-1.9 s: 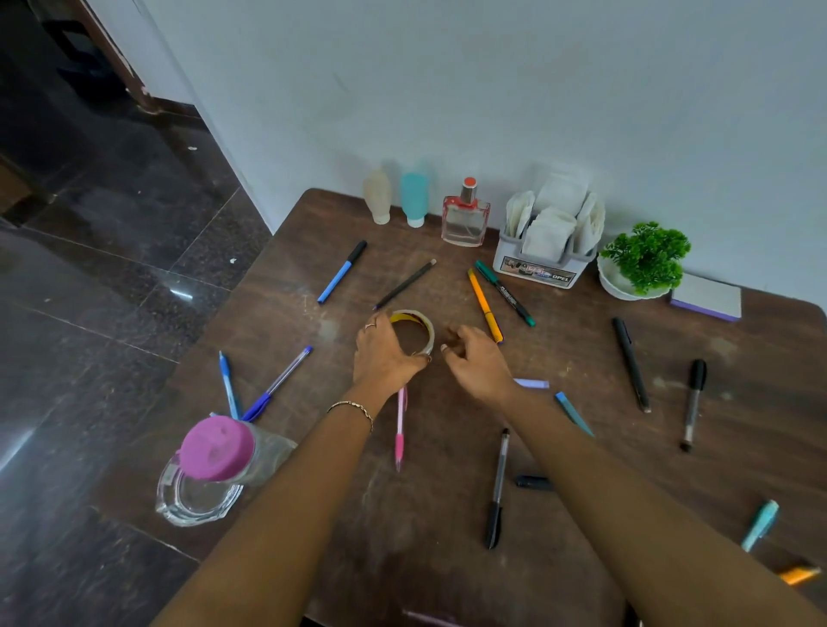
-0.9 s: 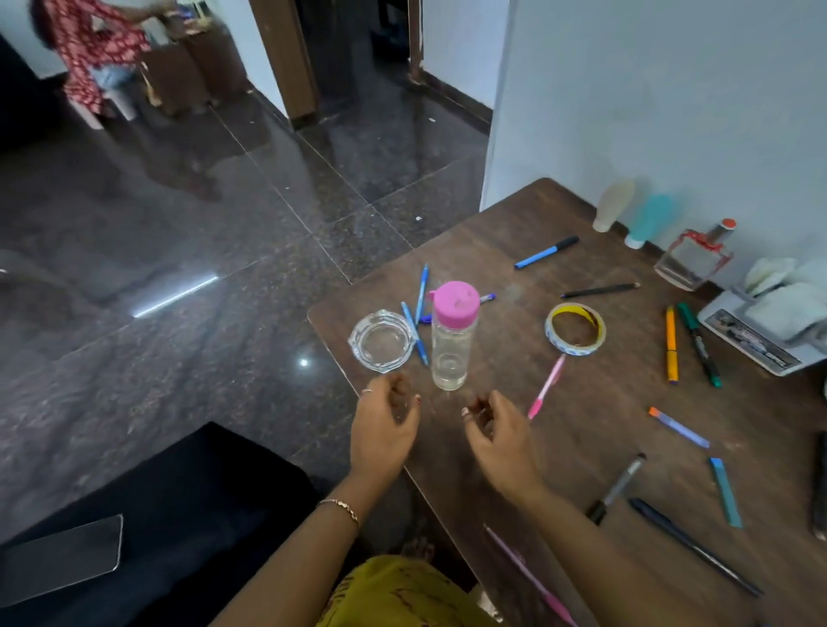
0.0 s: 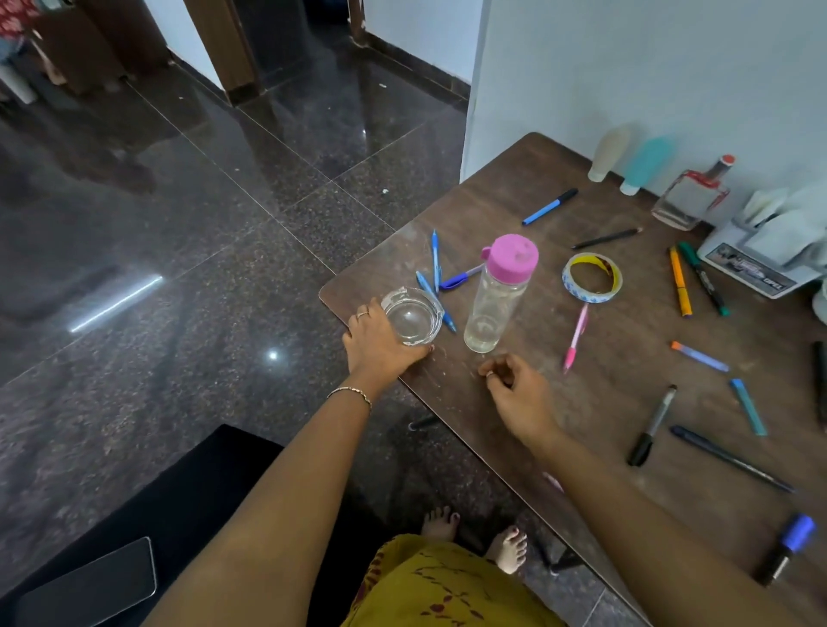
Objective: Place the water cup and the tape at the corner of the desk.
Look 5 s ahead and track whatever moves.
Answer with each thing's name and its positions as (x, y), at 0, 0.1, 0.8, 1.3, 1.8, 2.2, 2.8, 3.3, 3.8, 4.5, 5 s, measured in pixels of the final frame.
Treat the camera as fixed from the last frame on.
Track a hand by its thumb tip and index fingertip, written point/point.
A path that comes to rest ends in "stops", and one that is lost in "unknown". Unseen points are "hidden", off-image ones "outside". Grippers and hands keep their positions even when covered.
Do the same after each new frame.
clear glass ashtray: (411, 317) (413, 328) (611, 412) outside outside outside outside stops
left hand: (435, 346)/(378, 299) (435, 360)/(381, 309) (642, 480)/(593, 379) outside outside outside outside outside (817, 392)/outside (566, 361)/(559, 343) (505, 339)/(472, 342)
right hand: (491, 379)/(481, 373) (492, 382)/(481, 375) (640, 413)/(649, 411) outside outside outside outside outside outside (690, 358)/(678, 338) (530, 332)/(532, 288)

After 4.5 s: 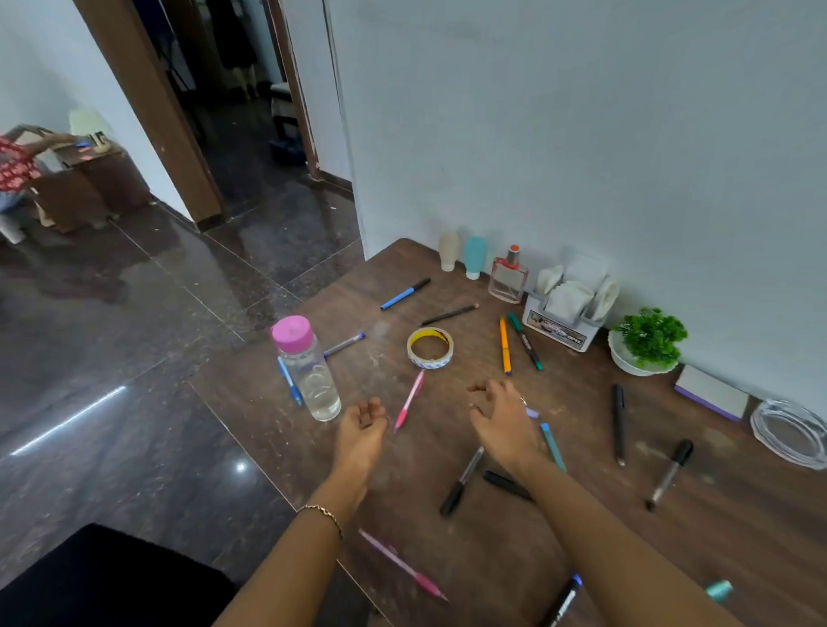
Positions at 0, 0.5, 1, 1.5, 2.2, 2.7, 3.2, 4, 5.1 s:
roll of tape with yellow core: (430, 346) (430, 346) (430, 346) (430, 346) (430, 346) (430, 346) (430, 346) (430, 346) (381, 329)
clear water bottle with pink cap: (309, 371) (309, 371) (318, 348) (347, 296) (390, 219) (407, 213) (430, 218) stops
left hand: (382, 421)/(378, 405) (328, 405)/(299, 410) (330, 384)/(320, 359) (359, 327)/(349, 302) (393, 240)/(386, 221) (407, 230)/(405, 216) (426, 231)/(426, 215) (407, 288)/(402, 277) (357, 336)/(364, 332)
right hand: (474, 407)/(467, 391) (333, 395)/(352, 359) (298, 367)/(315, 347) (326, 307)/(348, 294) (379, 218)/(404, 199) (399, 201)/(409, 165) (425, 195)/(432, 174) (441, 283)/(444, 274) (388, 350)/(393, 331)

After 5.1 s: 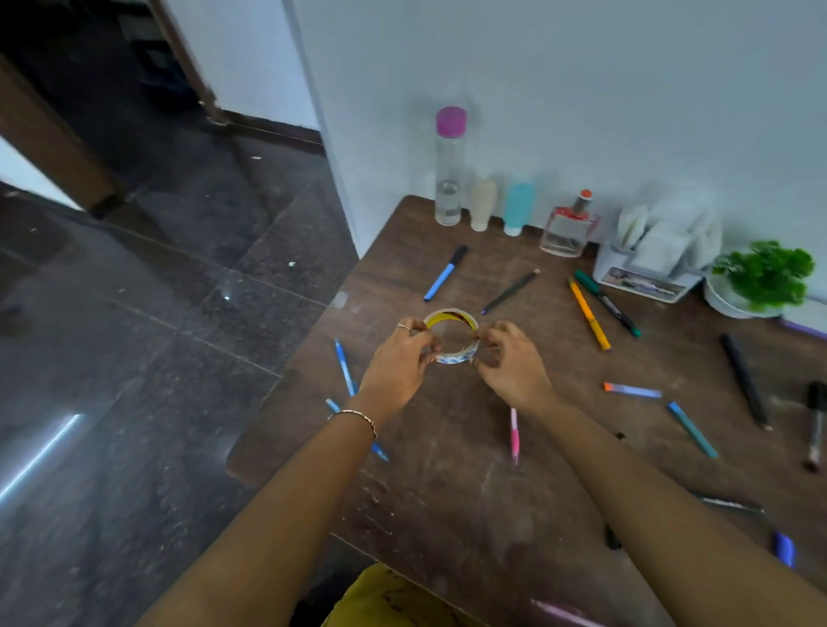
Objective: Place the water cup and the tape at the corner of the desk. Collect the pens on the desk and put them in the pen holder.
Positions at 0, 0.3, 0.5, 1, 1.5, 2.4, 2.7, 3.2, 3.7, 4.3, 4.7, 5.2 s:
roll of tape with yellow core: (451, 336) (395, 303) (385, 269) (405, 222) (414, 212) stops
black mesh pen holder: hidden hidden hidden hidden hidden hidden outside outside outside outside (704, 450) (487, 394)
left hand: (428, 355)/(434, 346) (373, 327)/(377, 316) (357, 294)/(364, 270) (388, 226)/(388, 219) (396, 212)/(398, 208) (454, 247)/(455, 240) (576, 314)/(584, 307) outside outside outside (738, 458)/(722, 455) (526, 421)/(457, 369)
right hand: (474, 364)/(470, 336) (411, 329)/(412, 309) (395, 293)/(404, 277) (406, 236)/(414, 228) (414, 227)/(422, 219) (482, 274)/(485, 265) (611, 350)/(613, 332) outside outside outside (792, 462)/(768, 453) (537, 422)/(536, 408)

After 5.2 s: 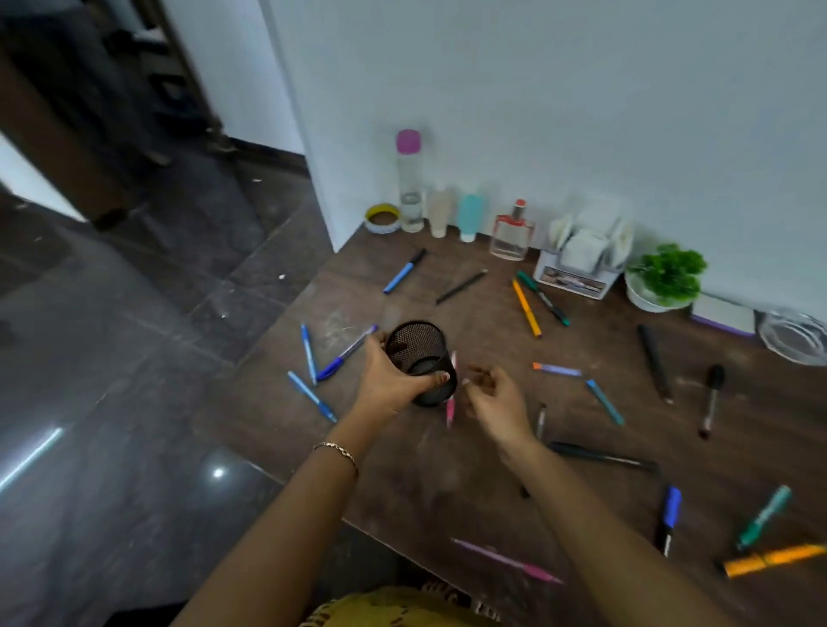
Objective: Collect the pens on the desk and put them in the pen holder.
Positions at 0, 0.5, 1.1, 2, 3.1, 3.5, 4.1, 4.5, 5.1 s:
black mesh pen holder: (421, 361) (403, 373) stops
pink pen: (451, 394) (451, 394) (463, 385) (411, 356) (409, 345) (390, 372) stops
light blue pen: (311, 396) (311, 396) (311, 396) (309, 397) (392, 346) (386, 366) stops
light blue pen: (309, 353) (309, 353) (309, 353) (309, 353) (309, 353) (309, 353) (310, 355) (315, 330) (374, 334)
clear pen with dark blue cap: (346, 353) (346, 353) (346, 353) (346, 353) (346, 353) (346, 353) (343, 359) (360, 296) (424, 314)
left hand: (446, 377)/(394, 337) (430, 395)/(378, 350) (417, 414)/(365, 366) (325, 406)/(337, 392) (395, 339)/(390, 320) (332, 327)/(323, 332) (314, 352)/(302, 356) (314, 329)/(315, 333) (376, 333)/(370, 329)
right hand: (460, 382)/(461, 372) (471, 402)/(446, 378) (471, 406)/(456, 393) (407, 355)/(414, 353) (406, 343)/(408, 330) (411, 294)/(407, 300) (363, 342)/(357, 336) (380, 311)/(382, 303) (419, 334)/(420, 323)

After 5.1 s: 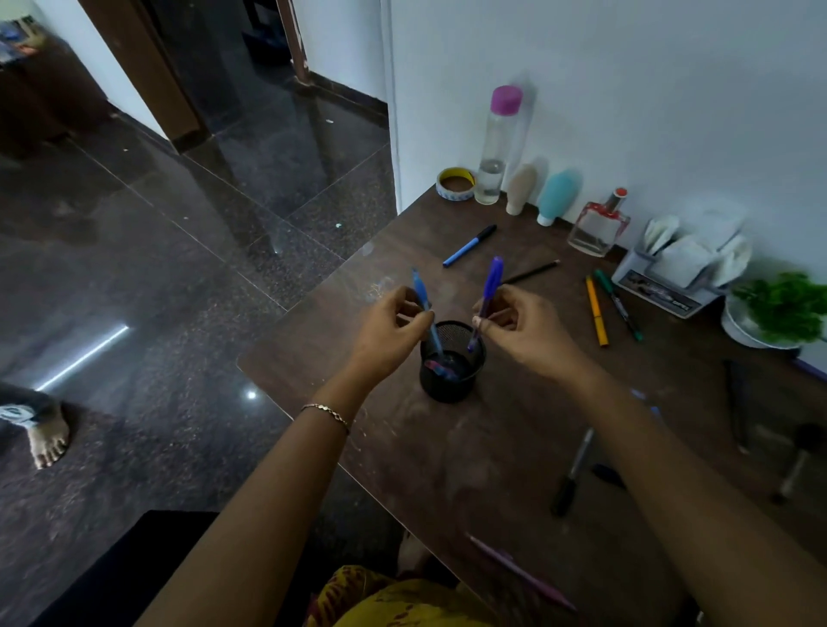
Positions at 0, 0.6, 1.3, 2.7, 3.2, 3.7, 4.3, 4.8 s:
light blue pen: (426, 310) (426, 338) hidden hidden hidden hidden hidden hidden
clear pen with dark blue cap: (486, 300) (466, 352) (444, 370) stops
blue marker with black cap: (469, 246) (469, 246) (469, 246) (455, 232) (434, 310) (455, 335) stops
black pencil: (531, 273) (531, 273) (531, 273) (539, 237) (487, 328) (452, 337) stops
pink pen: (521, 571) (521, 571) (521, 571) (521, 571) (521, 571) (521, 571) (521, 571) (511, 518)
left hand: (431, 310)/(425, 305) (429, 344)/(430, 327) (428, 283)/(431, 268) (458, 250)/(456, 248) (436, 317)/(444, 313) (450, 323)/(441, 291) (510, 560)/(505, 516) (491, 506)/(495, 495)
right hand: (476, 321)/(479, 309) (461, 364)/(463, 345) (507, 311)/(501, 303) (540, 245)/(554, 198) (493, 329)/(505, 281) (495, 335)/(485, 303) (580, 490)/(572, 473) (563, 470)/(587, 469)

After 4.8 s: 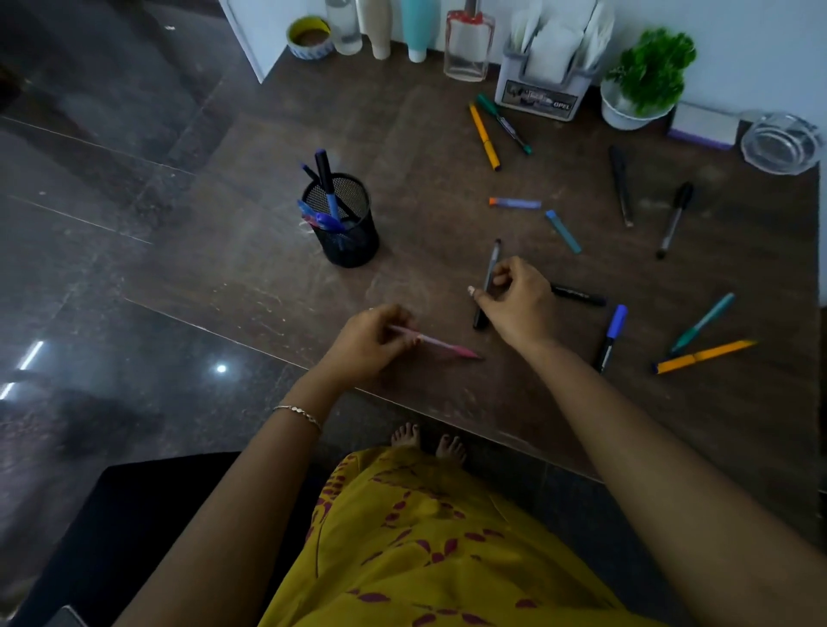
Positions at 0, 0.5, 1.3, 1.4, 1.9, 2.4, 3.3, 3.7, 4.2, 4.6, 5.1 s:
pink pen: (434, 341) (365, 248) (297, 167) (304, 176) (311, 186) (323, 199) (323, 199) (323, 199) (323, 199) hidden hidden
clear pen with black cap: (488, 283) (478, 245) (361, 175) (361, 183) (359, 196) (363, 189) hidden hidden hidden hidden hidden
black pen: (574, 295) hidden hidden hidden hidden hidden (552, 298) (517, 219) (320, 118) (285, 147) (310, 179)
black marker with blue cap: (610, 337) (610, 337) (610, 337) (610, 337) (610, 337) (610, 337) (602, 352) (607, 265) (451, 143) (363, 137) (360, 168)
left hand: (414, 337)/(416, 327) (343, 242)/(343, 235) (285, 147)/(281, 137) (297, 159)/(298, 151) (326, 157)/(329, 142) (508, 203)/(515, 187) (521, 284)/(530, 272) (516, 179)/(512, 179) (293, 60)/(294, 66) (261, 113)/(262, 107) (304, 167)/(304, 154)
right hand: (474, 289)/(495, 280) (471, 255)/(484, 229) (355, 168)/(362, 169) (355, 179)/(362, 175) (365, 187)/(371, 177) (522, 241)/(528, 230) (599, 346)/(619, 332) (607, 258)/(655, 211) (452, 140)/(487, 67) (364, 129)/(375, 65) (362, 161)/(358, 119)

